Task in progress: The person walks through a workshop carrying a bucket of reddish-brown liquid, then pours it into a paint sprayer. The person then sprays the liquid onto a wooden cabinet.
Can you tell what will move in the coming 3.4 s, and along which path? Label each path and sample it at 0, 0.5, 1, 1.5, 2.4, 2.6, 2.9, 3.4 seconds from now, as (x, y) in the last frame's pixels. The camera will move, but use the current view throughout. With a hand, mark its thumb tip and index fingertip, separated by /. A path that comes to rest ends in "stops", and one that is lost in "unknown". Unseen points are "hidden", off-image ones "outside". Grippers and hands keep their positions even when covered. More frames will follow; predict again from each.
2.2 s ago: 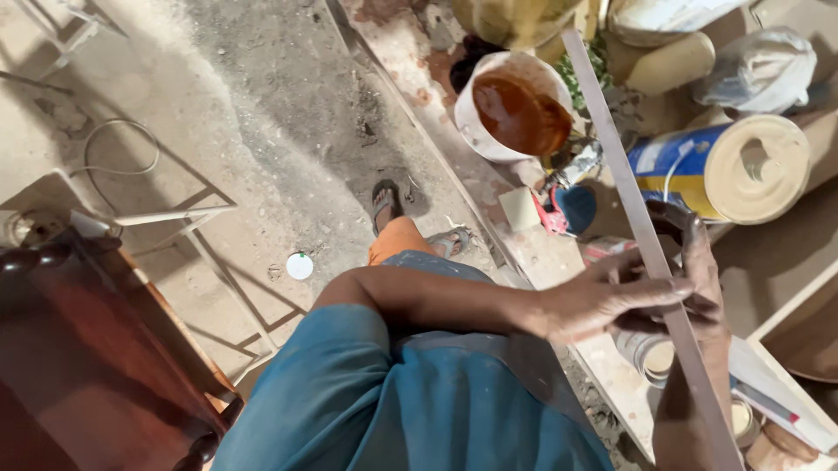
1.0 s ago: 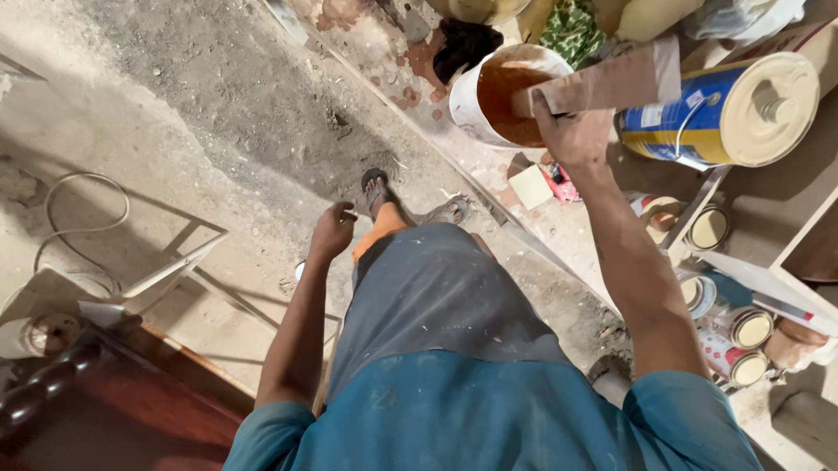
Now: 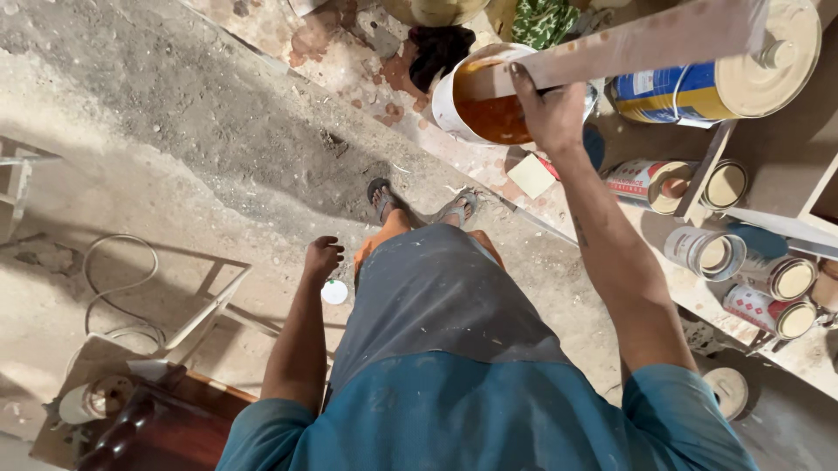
long flat wooden stick: (609, 54) (606, 43) (570, 30) (561, 20) (596, 30) (569, 27) (656, 81) (629, 178)
left hand: (332, 248)/(340, 233) (329, 247)/(338, 234) (329, 232)/(331, 220) (314, 225)/(312, 216) (366, 266)/(380, 257) (351, 258)/(370, 254) (343, 235)/(346, 247) (425, 179)/(426, 165)
right hand: (515, 72)/(523, 78) (505, 74)/(510, 74) (496, 65)/(504, 72) (495, 62)/(506, 64) (531, 50)/(549, 52) (509, 58)/(512, 63) (578, 64)/(572, 70) (591, 146)/(583, 142)

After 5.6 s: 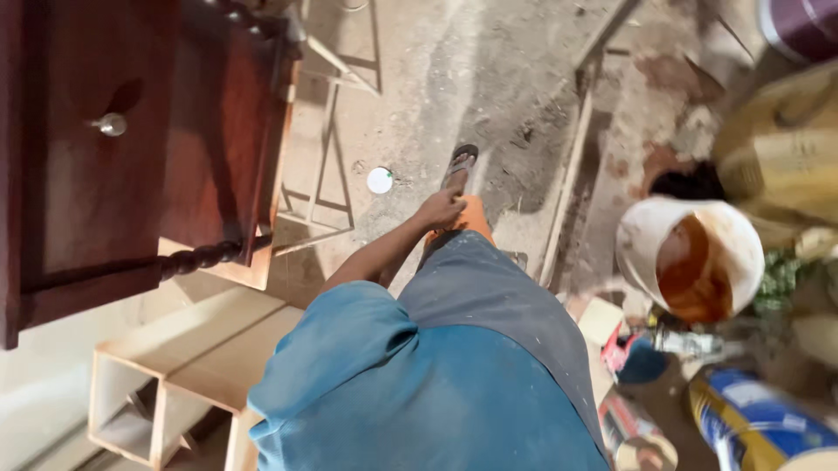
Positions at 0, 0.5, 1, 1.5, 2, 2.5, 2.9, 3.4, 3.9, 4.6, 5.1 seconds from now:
paint spray gun with white cup: outside outside outside outside outside outside outside outside outside (296, 43) (356, 49)
round stained cup lid: outside outside outside (256, 10) (268, 25) outside outside outside outside (223, 27) (309, 46)
left hand: (467, 201)/(463, 192) (406, 184)/(396, 196) outside outside outside outside outside outside outside outside outside/(260, 19)

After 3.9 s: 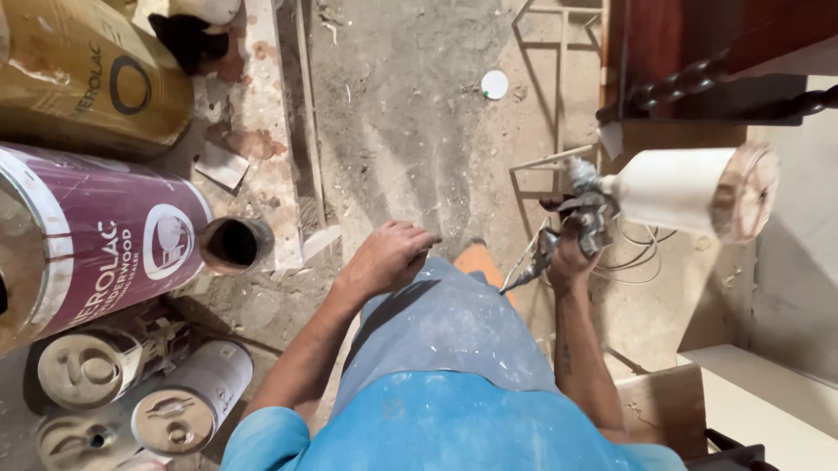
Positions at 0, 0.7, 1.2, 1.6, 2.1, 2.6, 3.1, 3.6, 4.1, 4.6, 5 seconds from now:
paint spray gun with white cup: (635, 194) (575, 85) (515, 84) (486, 71) (503, 24) (526, 46) outside outside outside outside (7, 31)
round stained cup lid: (746, 192) (654, 51) outside outside outside (328, 52) hidden hidden hidden hidden hidden
left hand: (423, 253)/(436, 240) (470, 111)/(472, 57) outside outside outside (339, 22)/(340, 30) (327, 149)/(325, 168) (317, 148)/(310, 156) (314, 159)/(302, 159) (310, 147)/(296, 145) (329, 116)/(305, 117)
right hand: (568, 217)/(565, 218) (529, 100)/(535, 105) (479, 46)/(492, 24) (470, 36)/(472, 14) (477, 37)/(481, 16) (495, 61)/(488, 45) outside outside outside outside outside

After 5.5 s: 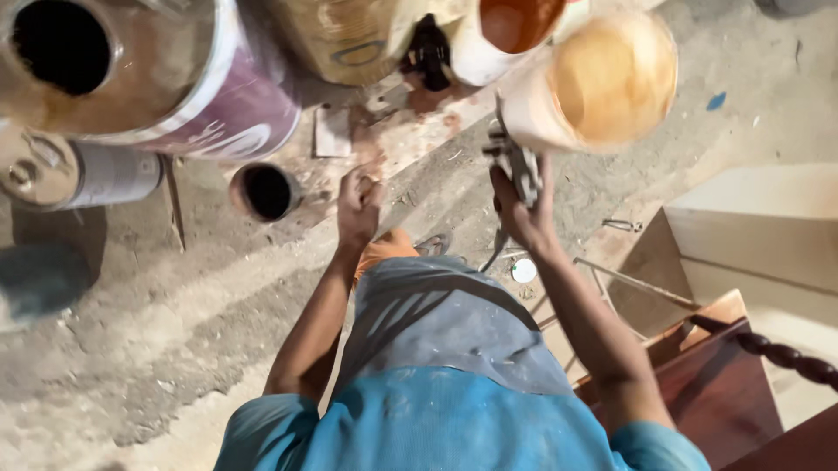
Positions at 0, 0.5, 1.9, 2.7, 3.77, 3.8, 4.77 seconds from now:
white plastic bucket: (508, 31) (508, 31) (507, 13) (532, 29) (592, 66) (577, 70) hidden
paint spray gun with white cup: (563, 105) (648, 271) (703, 266) (594, 220) (579, 190) stops
round stained cup lid: (367, 190) (396, 122) (402, 105) stops
left hand: (384, 180)/(371, 160) (432, 111)/(397, 87) outside (475, 3)/outside outside outside/(569, 4) unknown
right hand: (496, 171)/(510, 140) (586, 264)/(601, 263) (630, 241)/(624, 247) (550, 230)/(558, 223) (553, 215)/(563, 202) (553, 215)/(562, 202) (544, 203)/(553, 192)

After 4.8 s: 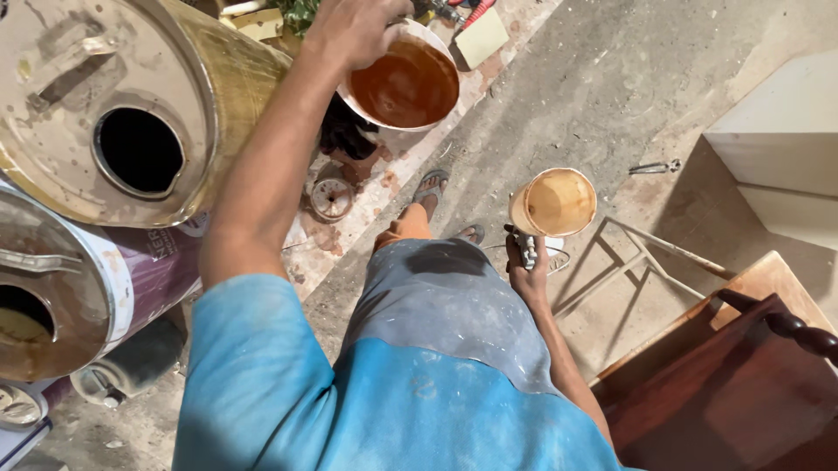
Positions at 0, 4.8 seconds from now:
paint spray gun with white cup: (543, 213) (597, 201)
right hand: (509, 242)/(517, 227) (538, 232)/(550, 217)

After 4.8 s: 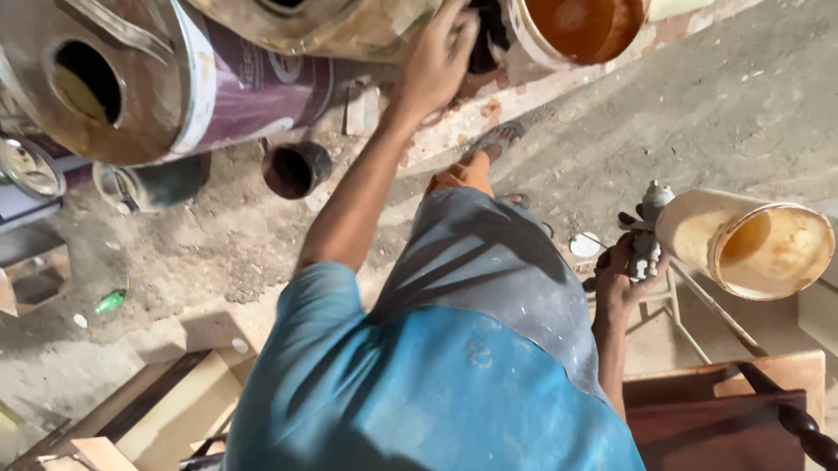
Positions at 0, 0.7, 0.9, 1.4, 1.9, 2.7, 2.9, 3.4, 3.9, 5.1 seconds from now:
paint spray gun with white cup: (707, 238) (653, 245) (636, 248) (614, 281) (615, 264) (606, 287) (605, 299) (612, 322) (640, 357) (707, 452)
round stained cup lid: hidden (442, 109) (499, 146) (688, 309) (670, 293) (698, 338) (704, 365) (729, 405) (653, 430) outside
left hand: (483, 11)/outside (471, 121)/(440, 73) (509, 162)/(509, 92) (675, 350)/(746, 311) (679, 334)/(728, 260) (698, 372)/(759, 311) (693, 397)/(778, 360) (674, 416)/(794, 445) (791, 262)/outside (771, 429)/(790, 433)
right hand: (623, 241)/(645, 231) (594, 249)/(605, 244) (585, 255)/(584, 251) (575, 260)/(586, 247) (570, 269)/(591, 253) (571, 284)/(596, 274) (574, 293)/(598, 284) (580, 306)/(594, 289) (606, 308)/(613, 314) (695, 415)/(690, 381)

